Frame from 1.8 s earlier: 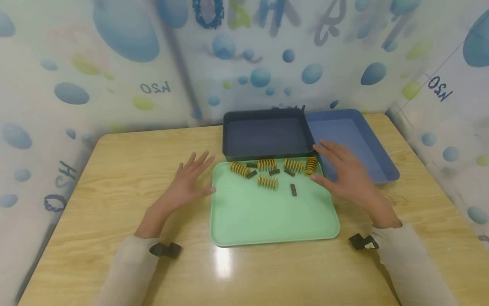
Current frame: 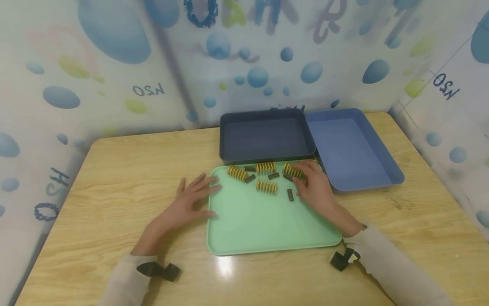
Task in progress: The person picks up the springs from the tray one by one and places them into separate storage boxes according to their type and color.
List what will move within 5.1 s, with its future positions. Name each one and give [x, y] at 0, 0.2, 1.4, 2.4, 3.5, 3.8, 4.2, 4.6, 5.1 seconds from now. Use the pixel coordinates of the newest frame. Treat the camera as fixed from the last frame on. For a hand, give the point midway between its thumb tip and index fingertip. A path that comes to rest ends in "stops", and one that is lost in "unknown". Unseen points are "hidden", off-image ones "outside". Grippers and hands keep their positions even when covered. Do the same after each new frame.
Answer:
large yellow coil spring: [293, 171] [293, 172] [289, 176] [290, 170] [270, 138] [261, 135] [251, 131] [244, 126] [237, 124]
right hand: [289, 172] [288, 173] [284, 176] [286, 172] [267, 140] [257, 136] [248, 132] [239, 128] [233, 124]

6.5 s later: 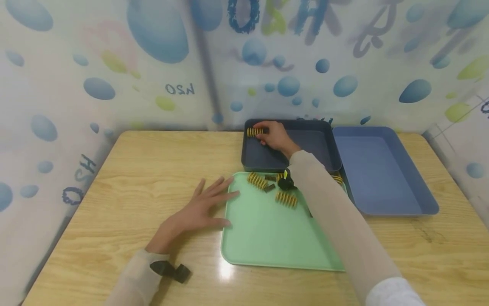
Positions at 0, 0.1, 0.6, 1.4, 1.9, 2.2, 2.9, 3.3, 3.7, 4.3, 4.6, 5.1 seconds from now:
right hand: [251, 132] [250, 131] [251, 129] [258, 122] [273, 125] [284, 142] [289, 177] [284, 186] [282, 192] [281, 203] [277, 205] [276, 205]

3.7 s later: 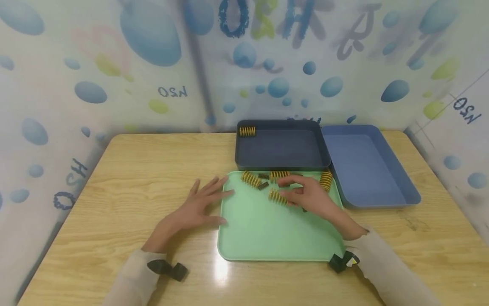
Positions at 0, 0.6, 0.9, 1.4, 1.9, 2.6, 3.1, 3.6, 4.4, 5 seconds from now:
large yellow coil spring: [279, 198] [279, 199] [278, 201] [277, 200] [277, 200] [277, 179] [270, 168] [267, 158] [255, 148] [248, 147]
right hand: [274, 189] [274, 200] [270, 202] [270, 202] [269, 201] [270, 182] [264, 169] [260, 158] [249, 148] [242, 147]

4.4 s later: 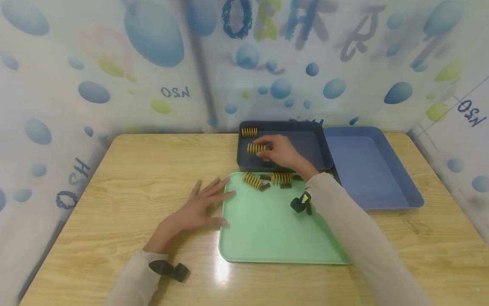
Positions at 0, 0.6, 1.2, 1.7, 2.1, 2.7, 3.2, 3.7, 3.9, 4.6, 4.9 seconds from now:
large yellow coil spring: [257, 149] [250, 148] [249, 146] stops
right hand: [251, 149] [244, 148] [243, 147] [242, 144] [243, 142] [249, 135] [271, 148] [290, 171] [296, 180] [304, 206] [302, 208]

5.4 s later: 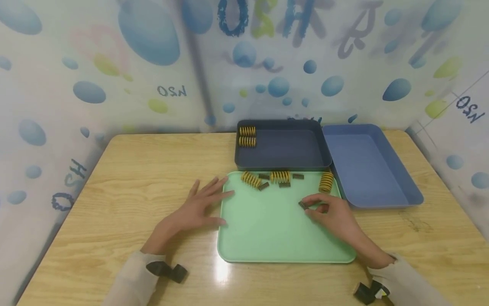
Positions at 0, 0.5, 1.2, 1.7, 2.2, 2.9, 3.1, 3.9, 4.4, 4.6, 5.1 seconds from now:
small dark brown spring: [303, 206] [303, 208] [302, 209] [303, 207] [308, 199] [330, 163] [332, 158] [339, 137] [339, 128] [337, 127] [332, 131]
right hand: [301, 208] [299, 210] [297, 211] [297, 208] [303, 201] [325, 165] [327, 159] [333, 139] [334, 128] [333, 127] [328, 132]

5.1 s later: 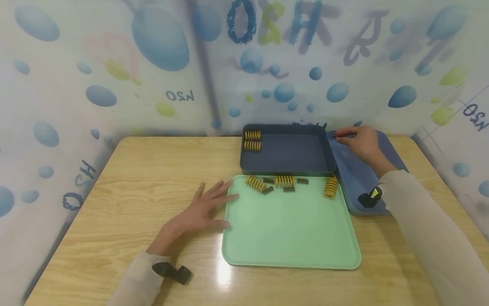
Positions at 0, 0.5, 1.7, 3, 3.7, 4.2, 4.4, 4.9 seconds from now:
right hand: [333, 137] [330, 141] [330, 143] [324, 155] [299, 176] [289, 184] [288, 187] [287, 191]

